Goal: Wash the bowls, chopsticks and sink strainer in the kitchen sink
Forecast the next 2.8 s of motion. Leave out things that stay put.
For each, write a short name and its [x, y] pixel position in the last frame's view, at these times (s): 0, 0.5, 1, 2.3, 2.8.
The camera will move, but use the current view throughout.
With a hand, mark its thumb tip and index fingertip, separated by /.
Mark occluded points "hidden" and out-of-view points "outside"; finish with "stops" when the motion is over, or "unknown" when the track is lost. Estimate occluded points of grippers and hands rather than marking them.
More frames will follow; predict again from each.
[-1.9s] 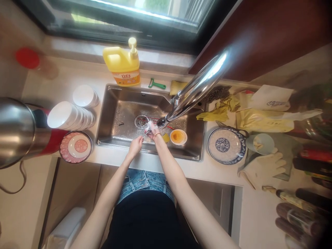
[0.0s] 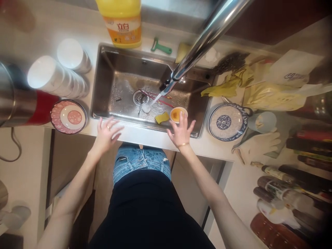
left hand: [119, 133]/[123, 129] [103, 194]/[103, 195] [75, 218]/[67, 225] [132, 180]/[132, 183] [136, 178]/[135, 181]
right hand: [168, 129]/[168, 125] [159, 192]/[162, 195] [144, 234]/[150, 247] [139, 179]/[138, 180] [140, 176]/[141, 181]

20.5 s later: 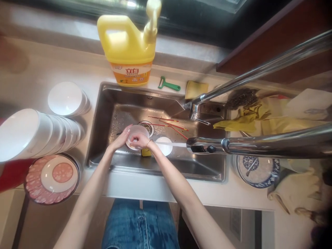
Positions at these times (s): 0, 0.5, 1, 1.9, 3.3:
white dishcloth: [134, 140] [135, 131] [138, 132] hidden hidden
right hand: [130, 144]/[130, 144] [134, 132]/[133, 130] [138, 133]/[135, 130] [145, 132]/[144, 128] unknown

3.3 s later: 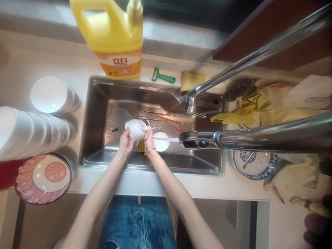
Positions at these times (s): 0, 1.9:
small white bowl: [136, 129] [151, 134]
left hand: [129, 127]/[132, 124] [154, 134]/[153, 136]

